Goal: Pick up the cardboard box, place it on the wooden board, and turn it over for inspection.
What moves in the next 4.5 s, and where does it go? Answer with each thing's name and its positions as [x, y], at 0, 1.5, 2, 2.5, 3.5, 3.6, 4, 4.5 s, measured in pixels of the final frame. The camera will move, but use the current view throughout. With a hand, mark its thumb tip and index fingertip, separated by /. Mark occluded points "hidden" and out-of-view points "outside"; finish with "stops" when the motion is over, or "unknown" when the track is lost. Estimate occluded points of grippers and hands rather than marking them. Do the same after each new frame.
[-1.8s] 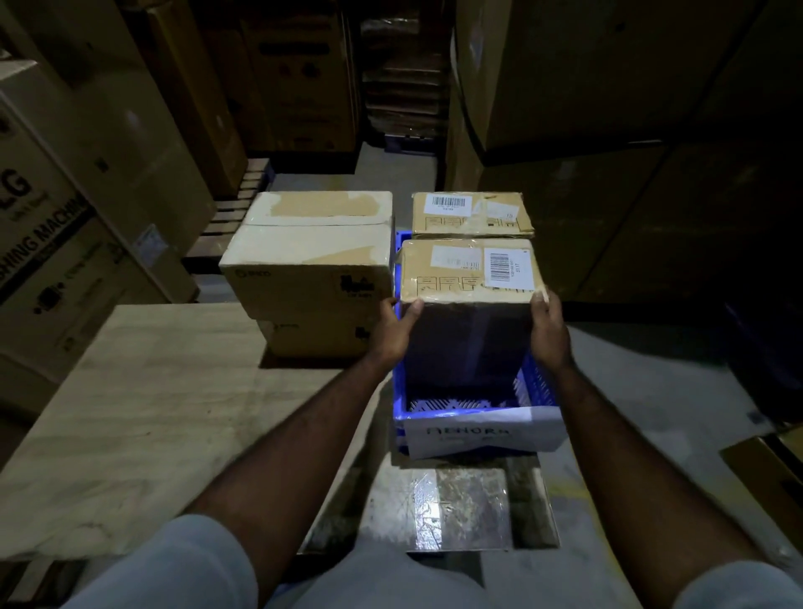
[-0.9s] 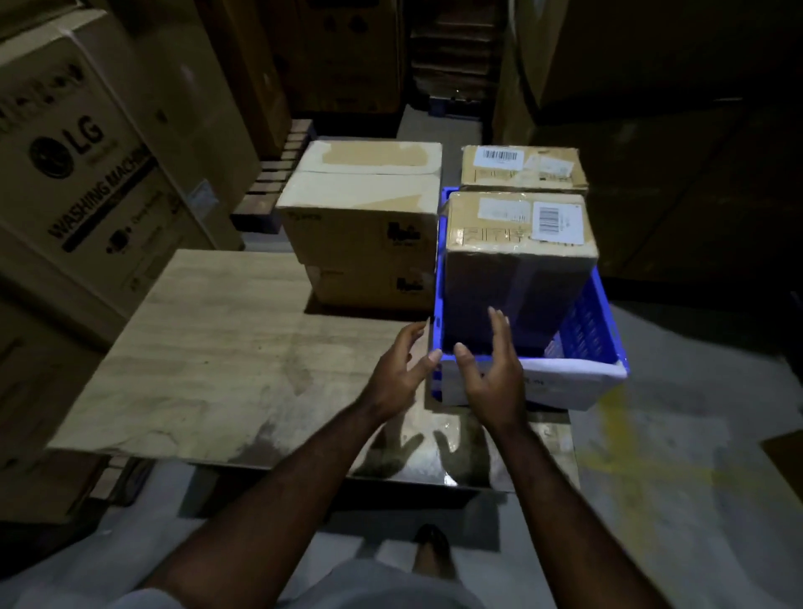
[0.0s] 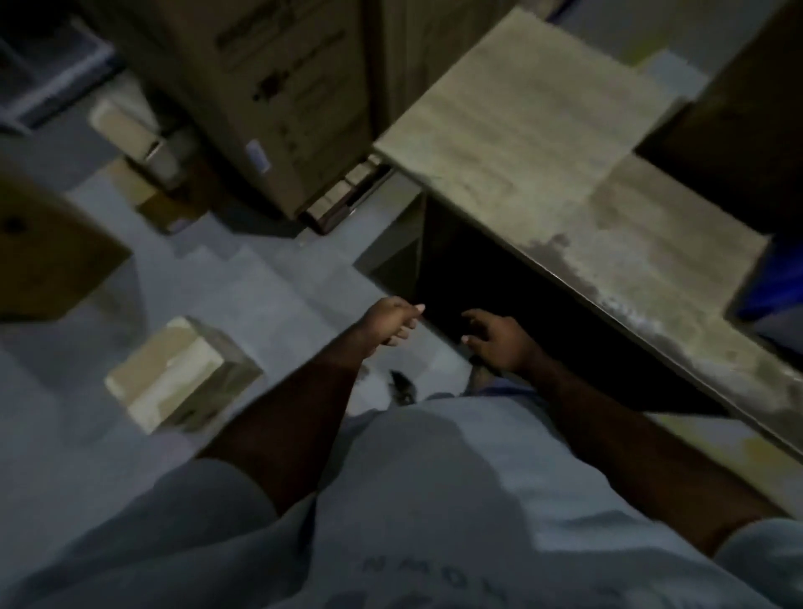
taped PICO cardboard box with UN 3481 label: [176, 373] [176, 373] [176, 373] [176, 360] [59, 234] [76, 220] [230, 177] [411, 135]
left hand: [422, 306]/[414, 319] [170, 354]/[171, 364] [122, 397]/[108, 411] [116, 375]/[111, 396] outside outside [114, 157]/[66, 149] [338, 97]/[322, 53]
right hand: [464, 340]/[464, 316] [189, 273]/[203, 292] [165, 320]/[176, 329] [156, 328]/[167, 333] [75, 229]/[90, 209] [96, 219]/[114, 197] [276, 202]/[292, 174] [443, 176]/[476, 154]

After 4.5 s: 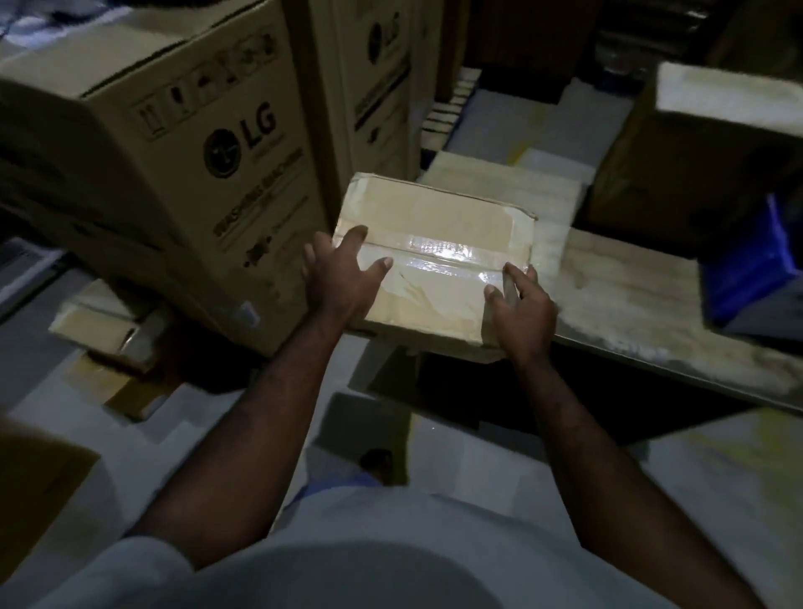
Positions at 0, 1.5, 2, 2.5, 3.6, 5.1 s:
taped PICO cardboard box with UN 3481 label: [433, 266] [560, 236] [556, 236] [555, 235] [569, 231] [565, 231]
left hand: [388, 258]/[362, 230] [543, 230]/[508, 217] [522, 235]/[505, 212] [514, 242]/[501, 224] [522, 176]/[517, 176] [506, 239]/[494, 246]
right hand: [488, 292]/[504, 268] [609, 244]/[617, 233] [599, 253]/[619, 238] [594, 265]/[617, 253] [646, 212]/[647, 203] [610, 276]/[620, 271]

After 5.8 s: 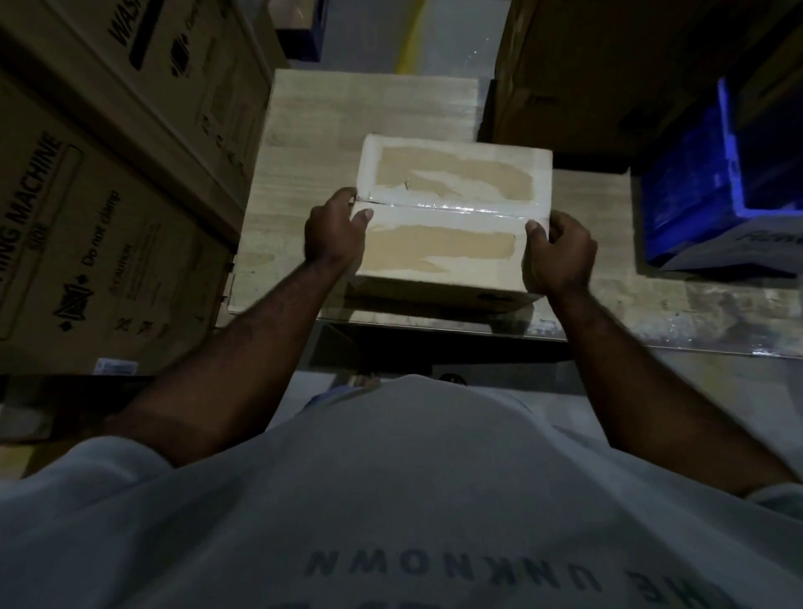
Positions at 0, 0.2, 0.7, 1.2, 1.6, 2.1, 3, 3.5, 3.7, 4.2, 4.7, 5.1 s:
taped PICO cardboard box with UN 3481 label: [452, 220] [452, 220] [453, 223] [456, 208] [457, 206] [451, 212] [453, 228] [456, 233] [455, 232] [447, 152] [476, 176] [485, 173]
left hand: [369, 209]/[353, 191] [369, 211]/[356, 190] [387, 281]/[357, 251] [385, 217]/[357, 199] [384, 180]/[358, 154] [390, 245]/[346, 212] [377, 215]/[361, 209] [347, 218]/[373, 254] [368, 251]/[379, 268] [355, 171]/[326, 178] [426, 181]/[375, 108] [444, 158]/[416, 72]
right hand: [532, 222]/[537, 219] [533, 222]/[537, 216] [519, 288]/[529, 269] [533, 233]/[536, 233] [539, 199]/[561, 167] [502, 265]/[559, 191] [524, 211]/[560, 163] [530, 230]/[559, 207] [535, 227]/[562, 201] [516, 208]/[564, 191] [527, 259]/[493, 262] [612, 163]/[634, 137]

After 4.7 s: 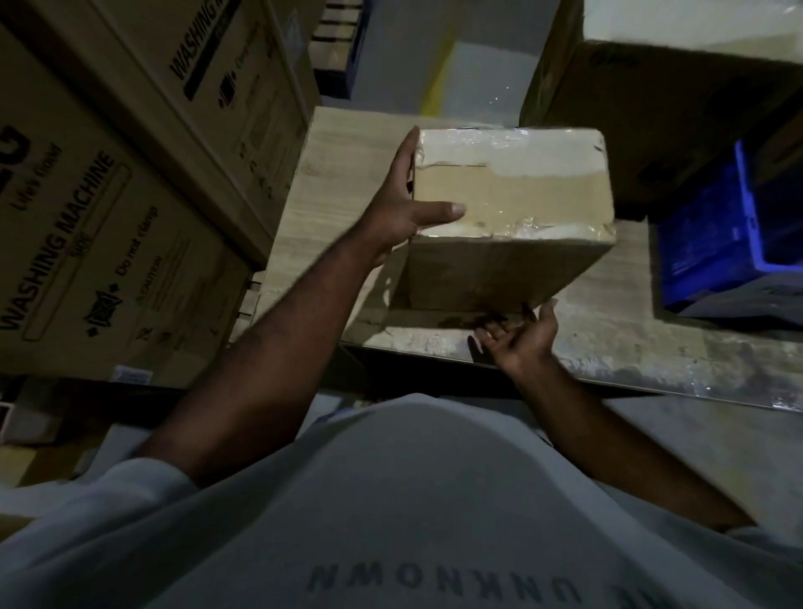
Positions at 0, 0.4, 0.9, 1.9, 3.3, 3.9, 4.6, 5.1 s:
taped PICO cardboard box with UN 3481 label: [504, 216] [517, 215] [503, 214] [552, 212] [547, 249] [551, 247] [574, 230] [545, 168]
left hand: [460, 219]/[415, 150] [479, 199]/[458, 122] [487, 205]/[448, 159] [481, 234]/[441, 232] [484, 243]/[466, 233] [437, 263]/[448, 281] [457, 250]/[471, 267] [455, 174]/[435, 199]
right hand: [549, 298]/[514, 298] [640, 215]/[660, 191] [523, 191]/[545, 152] [642, 203]/[650, 169] [640, 259]/[654, 241] [425, 276]/[470, 215] [492, 238]/[556, 167] [592, 174]/[639, 132]

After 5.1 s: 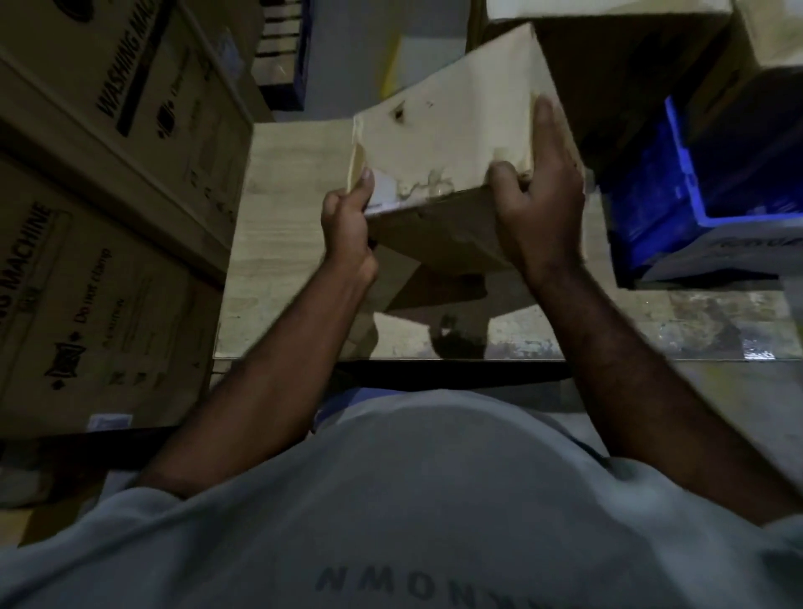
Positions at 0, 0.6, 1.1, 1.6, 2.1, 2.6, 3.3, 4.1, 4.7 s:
taped PICO cardboard box with UN 3481 label: [462, 157] [448, 195] [419, 241] [409, 255] [410, 255] [399, 257] [440, 246] [406, 262] [407, 261]
left hand: [377, 175]/[369, 202] [341, 187]/[348, 203] [322, 253]/[324, 255] [340, 333]/[299, 283] [394, 358]/[381, 312] [424, 379]/[418, 317] [352, 265]/[335, 222] [369, 304]/[345, 261] [378, 329]/[343, 258]
right hand: [497, 157]/[544, 107] [527, 194]/[541, 159] [517, 216]/[515, 227] [468, 328]/[488, 309] [468, 264]/[476, 252] [413, 222]/[422, 170] [484, 241]/[524, 210] [411, 326]/[444, 275] [412, 318]/[450, 266]

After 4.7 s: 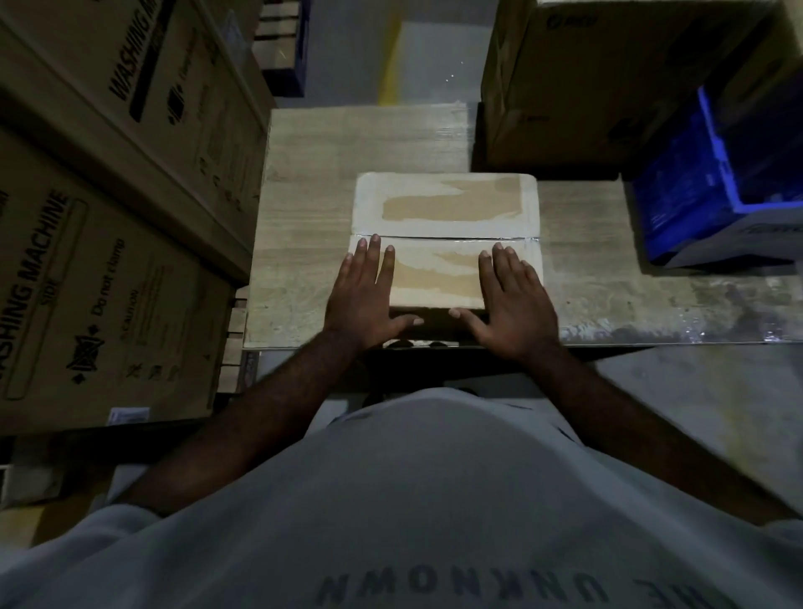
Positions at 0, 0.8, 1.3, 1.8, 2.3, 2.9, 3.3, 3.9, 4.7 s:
taped PICO cardboard box with UN 3481 label: [445, 249] [445, 249] [445, 249] [445, 249] [447, 248] [450, 203] [442, 212] [445, 236] [445, 232]
left hand: [420, 317]/[383, 246] [423, 318]/[387, 246] [423, 272]/[398, 236] [427, 233]/[398, 197] [421, 228]/[375, 164] [402, 195]/[367, 127] [384, 245]/[351, 192] [421, 286]/[375, 221] [405, 200]/[378, 159]
right hand: [456, 305]/[490, 253] [463, 284]/[496, 246] [478, 259]/[504, 240] [475, 226]/[501, 187] [498, 194]/[540, 162] [511, 187]/[550, 140] [507, 231]/[538, 194] [482, 270]/[515, 219] [485, 194]/[515, 159]

